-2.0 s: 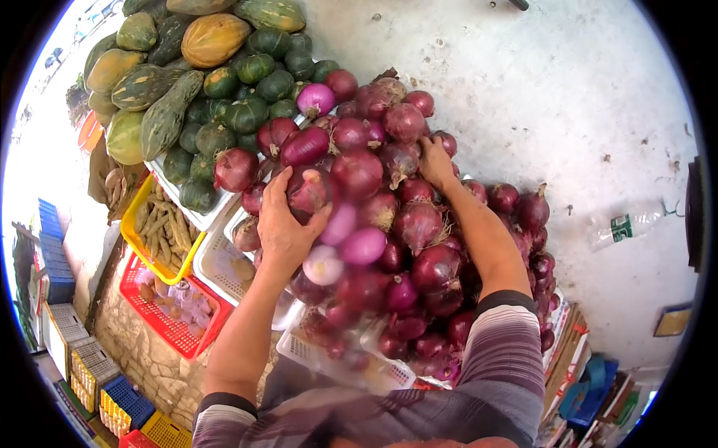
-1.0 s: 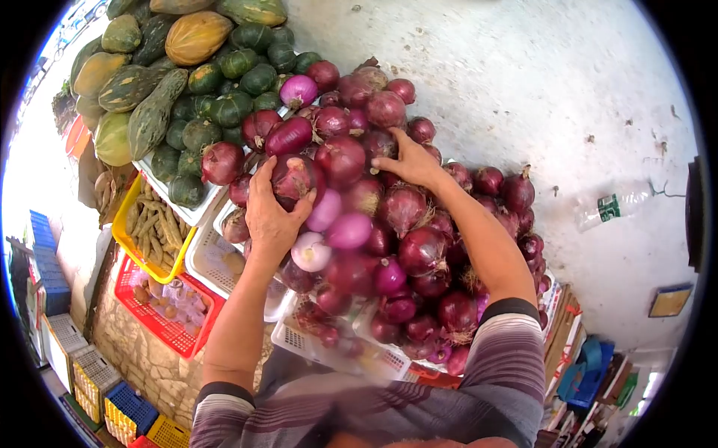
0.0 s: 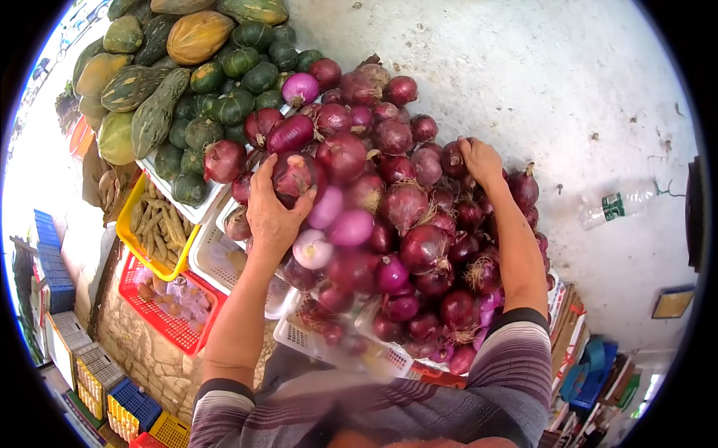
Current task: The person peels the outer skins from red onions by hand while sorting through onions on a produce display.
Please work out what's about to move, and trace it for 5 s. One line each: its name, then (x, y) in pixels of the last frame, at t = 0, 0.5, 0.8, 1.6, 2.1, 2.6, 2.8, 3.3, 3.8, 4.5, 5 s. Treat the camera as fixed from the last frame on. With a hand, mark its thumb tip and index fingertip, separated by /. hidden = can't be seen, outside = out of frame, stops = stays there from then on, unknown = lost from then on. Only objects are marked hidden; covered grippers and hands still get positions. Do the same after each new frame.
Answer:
large red onion with papery skin: (405, 206) (405, 206) (405, 206) (421, 186) (475, 178) (481, 184) (481, 184) hidden hidden (484, 167) (475, 181)
right hand: (462, 141)/(471, 147) (493, 138)/(486, 144) (392, 341)/(396, 332) (414, 192)/(426, 168) (493, 158)/(502, 167) (430, 270)/(433, 269) (448, 183)/(448, 180) (448, 175)/(461, 165) (441, 170)/(463, 166) (496, 160)/(500, 156) (491, 179)/(496, 167)

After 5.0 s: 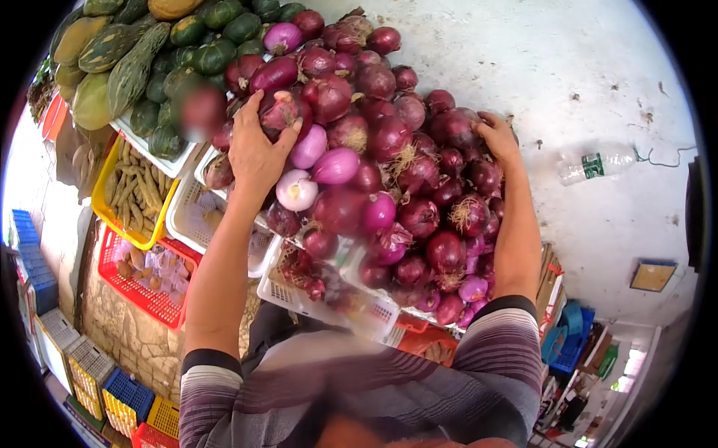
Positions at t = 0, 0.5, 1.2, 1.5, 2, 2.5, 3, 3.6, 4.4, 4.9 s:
large red onion with papery skin: (458, 128) (435, 128) (465, 146) (461, 135) (470, 136) stops
large glossy red onion: (389, 137) (389, 137) (389, 137) (389, 137) (405, 156) (415, 132) stops
right hand: (474, 125)/(478, 115) (406, 176)/(415, 146) (478, 131)/(468, 127) (445, 130)/(455, 112) (421, 152)/(420, 142) (444, 128)/(445, 124) (438, 192)/(442, 169) (463, 170)/(464, 170) (467, 144)/(474, 134) (369, 86)/(385, 61)

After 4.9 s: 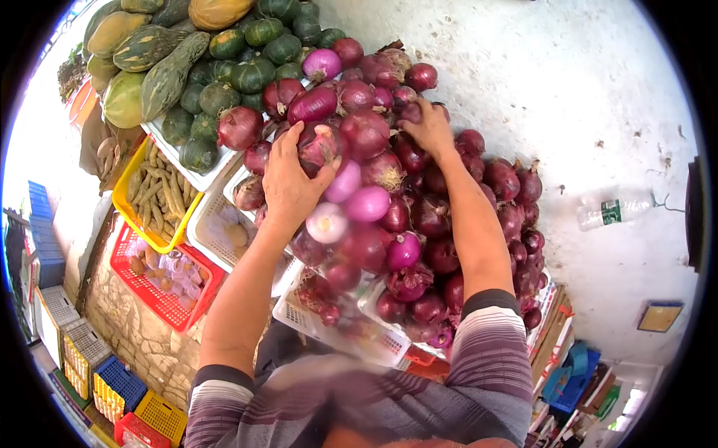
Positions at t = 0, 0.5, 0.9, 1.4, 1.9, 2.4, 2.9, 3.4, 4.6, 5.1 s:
large red onion with dry tan skin: (393, 62) (393, 62) (393, 62) (393, 62) (393, 62) (393, 62) (393, 62) (392, 56) (380, 85) (372, 83)
round dusky red onion: (414, 114) (452, 121) (459, 126) (459, 126) hidden hidden hidden hidden hidden hidden
dull red onion: (379, 71) (379, 71) (379, 71) (379, 71) (379, 71) (429, 114) hidden hidden hidden hidden
right hand: (404, 124)/(421, 100) (454, 111)/(459, 112) (490, 120)/(490, 124) (442, 258)/(436, 252) (401, 93)/(415, 98) (430, 119)/(441, 100) (422, 82)/(427, 80) (382, 70)/(402, 50) (379, 89)/(381, 75) (441, 91)/(451, 92)

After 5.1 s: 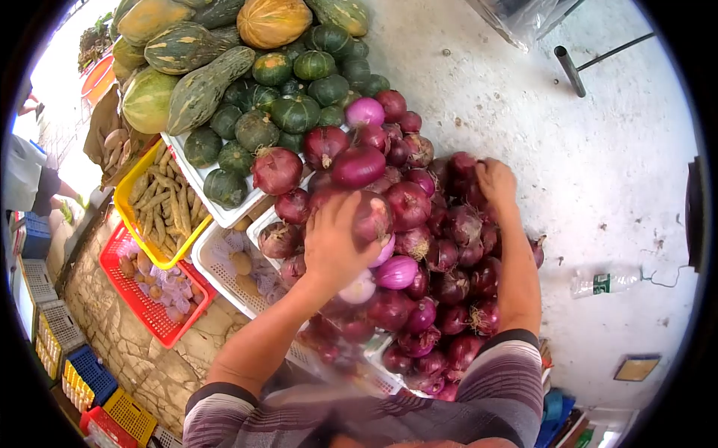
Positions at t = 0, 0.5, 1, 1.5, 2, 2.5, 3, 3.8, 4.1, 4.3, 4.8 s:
large red onion with dry tan skin: (416, 150) (416, 150) (419, 147) (450, 138) (445, 374) (368, 411) (372, 429) (381, 429) (379, 429) (360, 414) (365, 416)
left hand: (380, 240)/(353, 193) (378, 239)/(355, 194) (375, 241)/(354, 193) (378, 240)/(353, 193) (380, 256)/(357, 219) (356, 394)/(352, 375) (363, 410)/(354, 392) (361, 398)/(355, 382) (351, 395)/(352, 382) (333, 388)/(339, 375) (339, 391)/(342, 375)
right hand: (478, 168)/(484, 168) (427, 137)/(433, 140) (414, 152)/(421, 139) (458, 131)/(457, 119) (466, 361)/(447, 332) (365, 402)/(370, 379) (378, 409)/(376, 390) (380, 418)/(385, 410) (380, 415)/(384, 413) (386, 407)/(388, 404) (378, 387)/(386, 379)

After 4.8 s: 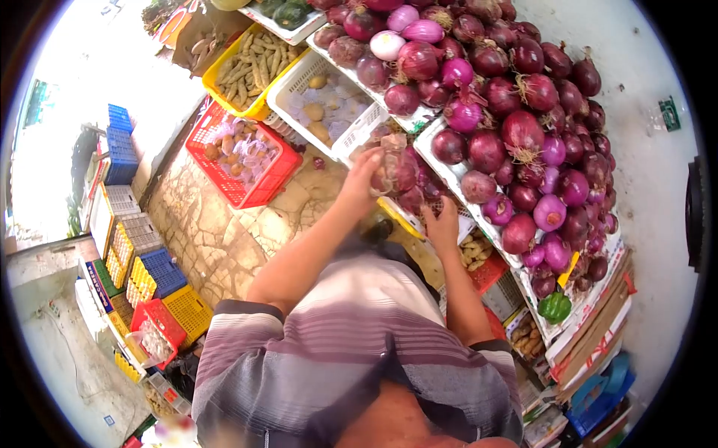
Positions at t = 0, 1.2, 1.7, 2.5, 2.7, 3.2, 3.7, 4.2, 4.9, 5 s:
large red onion with dry tan skin: (392, 171) (398, 190) (400, 200) (409, 183) (406, 183) (408, 186) (401, 192) stops
left hand: (372, 157)/(381, 148) (385, 178)/(389, 168) (387, 172)/(401, 173) (408, 186)/(402, 162) (409, 184)/(399, 161) (413, 190)/(404, 165) (403, 186)/(401, 175) stops
right hand: (432, 204)/(443, 197) (428, 191)/(425, 179) (427, 196)/(428, 190) (428, 184)/(428, 170) (422, 184)/(421, 170) (424, 181)/(418, 168) (420, 182)/(419, 177) (432, 180)/(429, 181) (422, 189)/(417, 176) (421, 189)/(416, 176)

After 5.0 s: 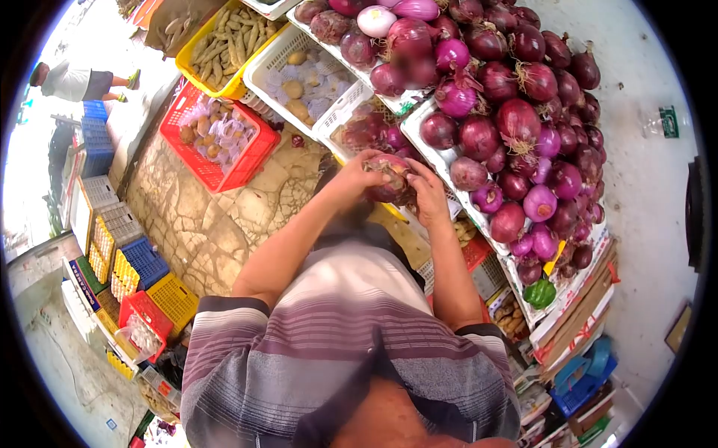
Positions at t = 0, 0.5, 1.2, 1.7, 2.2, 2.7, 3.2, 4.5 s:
large red onion with dry tan skin: (388, 178) (392, 179) (392, 185) (363, 153) (386, 154) (400, 167) (411, 164) (395, 161)
left hand: (388, 178)/(385, 155) (397, 181)/(392, 157) (398, 180)/(390, 174) (375, 175)/(365, 147) (389, 157)/(377, 134) (388, 192)/(392, 155) (379, 142)/(372, 123) (404, 166)/(390, 137)
right hand: (409, 176)/(404, 161) (410, 171)/(404, 157) (406, 168)/(403, 164) (373, 150)/(376, 144) (414, 147)/(392, 143) (424, 158)/(410, 148) (432, 165)/(430, 152) (418, 168)/(417, 162)

